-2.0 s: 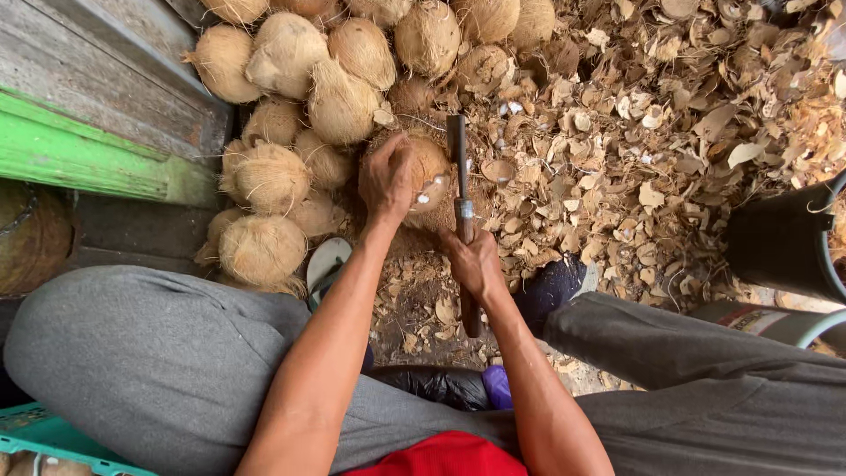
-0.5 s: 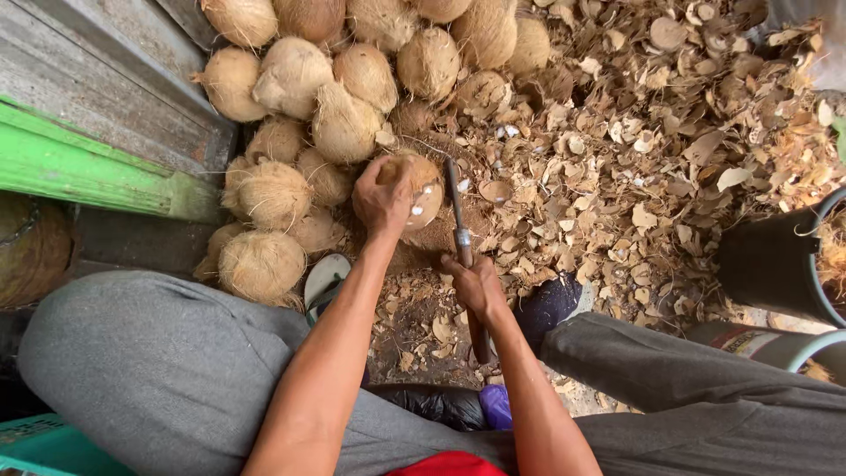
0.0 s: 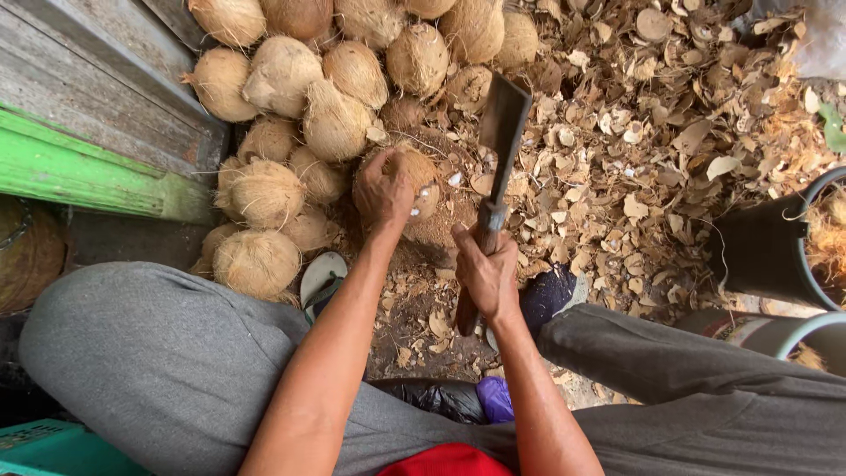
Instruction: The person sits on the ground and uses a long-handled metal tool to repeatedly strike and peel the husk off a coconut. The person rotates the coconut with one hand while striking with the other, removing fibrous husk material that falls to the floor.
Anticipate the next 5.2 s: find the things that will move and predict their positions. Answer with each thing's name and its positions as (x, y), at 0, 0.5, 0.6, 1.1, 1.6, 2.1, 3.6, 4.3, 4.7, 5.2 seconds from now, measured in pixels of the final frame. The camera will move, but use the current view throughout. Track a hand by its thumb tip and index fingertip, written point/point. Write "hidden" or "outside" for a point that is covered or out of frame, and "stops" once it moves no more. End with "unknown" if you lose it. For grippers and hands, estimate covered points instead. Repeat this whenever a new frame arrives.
wooden-handled cleaver: (490, 217) (455, 228) (461, 227) (485, 207) (456, 235) (467, 227) (462, 231) (464, 231) (449, 235) (459, 225)
left hand: (400, 148)/(394, 154) (400, 146)/(397, 153) (399, 146)/(400, 157) (400, 146)/(398, 153) (419, 154)/(398, 138) (402, 143)/(393, 147) (399, 149)/(393, 150) (391, 144)/(390, 151) (386, 140)/(388, 151) (402, 138)/(398, 151)
right hand: (455, 236)/(463, 260) (442, 242)/(449, 265) (443, 240)/(451, 264) (456, 231)/(463, 254) (440, 250)/(447, 264) (445, 235)/(450, 260) (445, 239)/(450, 259) (445, 246)/(451, 264) (431, 249)/(434, 262) (439, 236)/(449, 255)

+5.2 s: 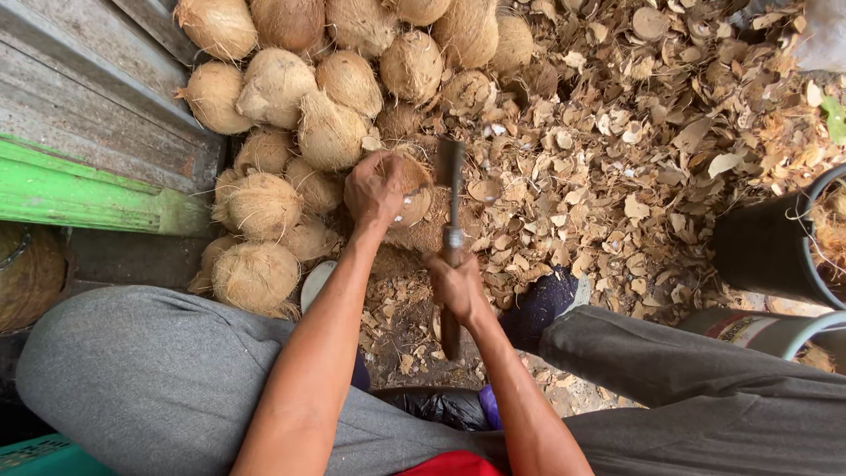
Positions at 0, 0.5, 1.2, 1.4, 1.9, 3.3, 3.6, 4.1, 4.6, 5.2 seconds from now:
wooden-handled cleaver: (452, 238) (446, 234) (480, 226) (446, 249) (446, 238) (449, 229) (451, 228) (468, 223) (458, 230) (446, 231)
left hand: (394, 154)/(391, 167) (389, 152)/(384, 159) (394, 165)/(386, 164) (393, 163)/(385, 163) (394, 158)/(391, 159) (402, 165)/(381, 158) (402, 167)/(383, 157) (392, 159)/(376, 162) stops
right hand: (433, 249)/(443, 268) (428, 253)/(440, 272) (444, 250)/(450, 272) (428, 262)/(433, 275) (432, 258)/(436, 265) (434, 242)/(447, 265) (440, 241)/(447, 263) (450, 245)/(460, 267) (441, 244)/(452, 270) (435, 246)/(447, 269)

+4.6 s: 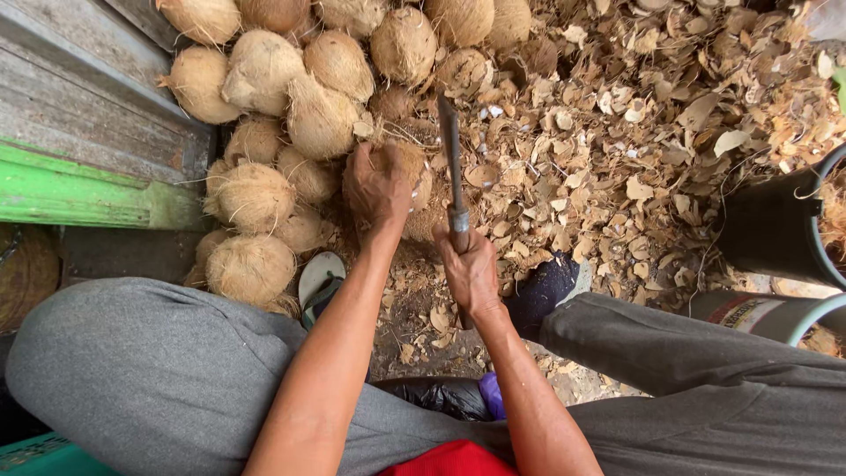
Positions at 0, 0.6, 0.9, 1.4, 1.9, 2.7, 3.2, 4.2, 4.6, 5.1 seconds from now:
wooden-handled cleaver: (459, 219) (447, 221) (443, 217) (468, 233) (484, 224) (453, 217) (473, 205) (445, 224) (451, 230) (491, 226)
partly shelled brown coconut: (390, 178) (387, 177) (385, 180) (394, 183) (397, 180) (388, 181) (390, 175) (388, 178) (388, 183) (405, 193)
left hand: (388, 143)/(375, 148) (383, 148)/(369, 151) (394, 150)/(374, 150) (392, 150)/(390, 156) (397, 136)/(389, 150) (389, 141)/(387, 155) (396, 144)/(384, 151) (399, 147)/(382, 145) (403, 146)/(385, 147) (402, 153)/(401, 156)
right hand: (442, 234)/(453, 260) (435, 236)/(448, 260) (432, 236)/(438, 260) (456, 248)/(471, 265) (462, 238)/(470, 257) (434, 235)/(444, 256) (440, 232)/(448, 256) (434, 238)/(444, 260) (437, 248)/(442, 264) (472, 236)/(473, 254)

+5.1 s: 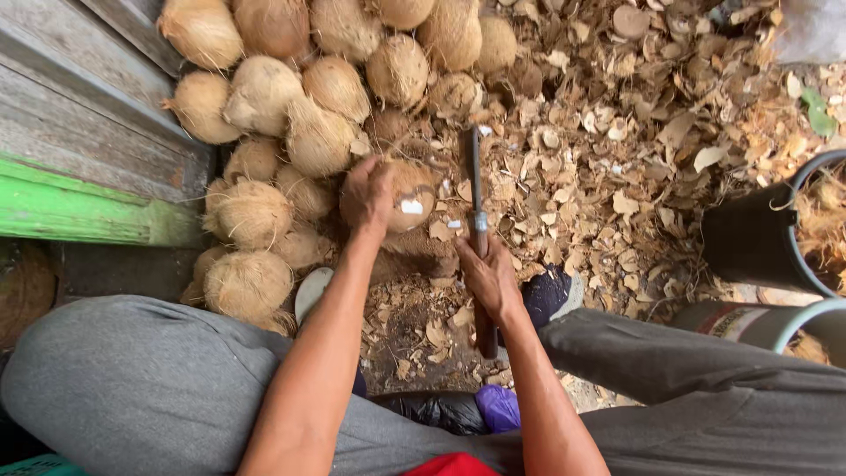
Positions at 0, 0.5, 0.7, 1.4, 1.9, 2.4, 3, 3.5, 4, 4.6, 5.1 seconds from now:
wooden-handled cleaver: (478, 225) (480, 210) (456, 223) (468, 224) (452, 225) (456, 210) (436, 226) (468, 217) (445, 226) (440, 225) (452, 220)
partly shelled brown coconut: (393, 194) (386, 184) (385, 179) (384, 194) (381, 190) (373, 186) (373, 185) (381, 181) (381, 190) stops
left hand: (389, 155)/(388, 157) (388, 141)/(378, 148) (388, 140)/(380, 159) (369, 146)/(379, 157) (381, 145)/(375, 158) (364, 147)/(361, 167) (368, 150)/(370, 159) (377, 152)/(372, 164) (380, 156)/(381, 159) (378, 162)/(375, 158) (372, 151)/(363, 170)
right hand: (459, 235)/(461, 252) (449, 231)/(453, 255) (437, 234)/(444, 256) (445, 230)/(457, 252) (432, 238)/(442, 259) (440, 230)/(460, 239) (438, 240)/(446, 261) (446, 236)/(451, 255) (433, 238)/(445, 263) (432, 250)/(435, 266) (436, 245)/(436, 259)

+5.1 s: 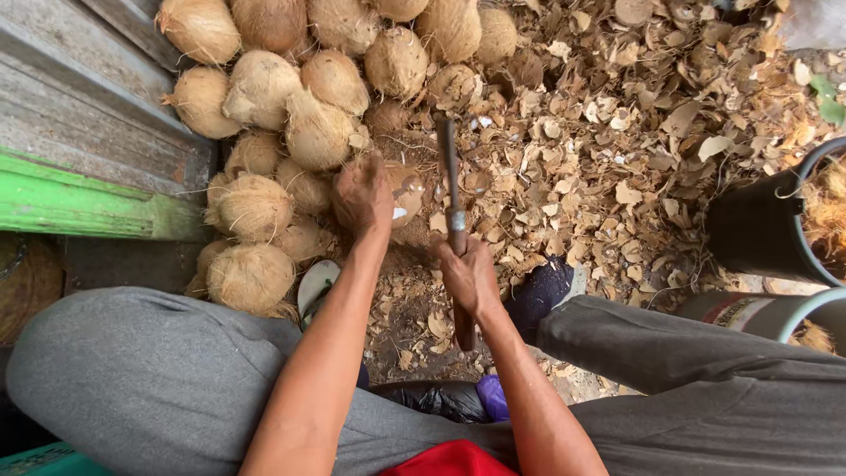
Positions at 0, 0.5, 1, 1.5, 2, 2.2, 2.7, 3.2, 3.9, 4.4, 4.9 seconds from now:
wooden-handled cleaver: (456, 222) (440, 239) (485, 212) (456, 229) (447, 238) (470, 218) (445, 227) (431, 231) (433, 239) (475, 213) (467, 221)
left hand: (376, 155)/(367, 173) (368, 162)/(357, 178) (378, 146)/(371, 162) (377, 145)/(372, 173) (377, 141)/(365, 155) (371, 146)/(367, 170) (361, 153)/(361, 177) (363, 158)/(368, 173) (376, 155)/(357, 164) (384, 149)/(369, 162) (371, 138)/(369, 158)
right hand: (440, 247)/(440, 261) (428, 258)/(434, 269) (454, 228)/(463, 248) (433, 237)/(440, 260) (429, 241)/(434, 262) (439, 233)/(448, 256) (427, 251)/(435, 266) (416, 252)/(428, 272) (419, 261)/(429, 275) (450, 237)/(460, 259) (430, 239)/(442, 264)

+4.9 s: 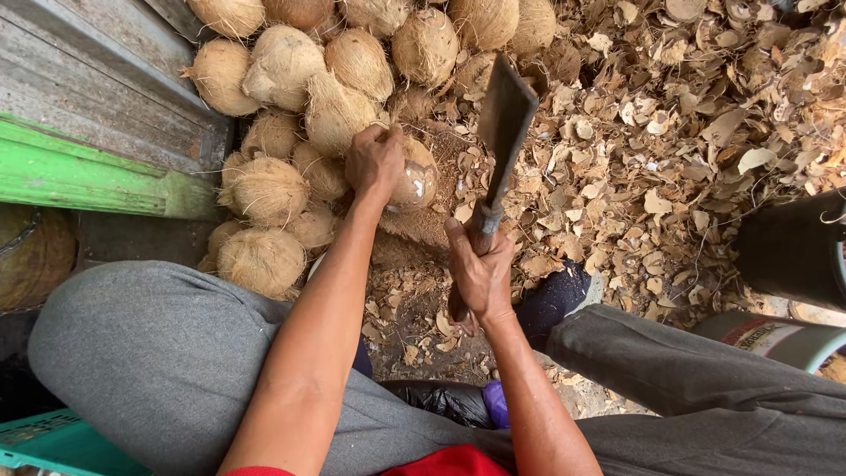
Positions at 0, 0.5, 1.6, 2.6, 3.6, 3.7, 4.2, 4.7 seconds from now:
wooden-handled cleaver: (485, 218) (444, 224) (477, 213) (481, 215) (468, 215) (477, 212) (480, 210) (480, 223)
partly shelled brown coconut: (397, 173) (388, 173) (392, 184) (394, 178) (386, 192) (394, 186) stops
left hand: (392, 130)/(388, 150) (394, 134)/(392, 158) (409, 143)/(372, 145) (396, 148)/(390, 169) (408, 153)/(386, 170) (408, 153)/(386, 158) (388, 143)/(386, 154) (390, 143)/(387, 166)
right hand: (446, 234)/(457, 260) (437, 240)/(446, 262) (452, 229)/(463, 254) (443, 239)/(454, 265) (447, 241)/(455, 258) (452, 231)/(464, 244) (458, 236)/(465, 253) (443, 238)/(450, 261)

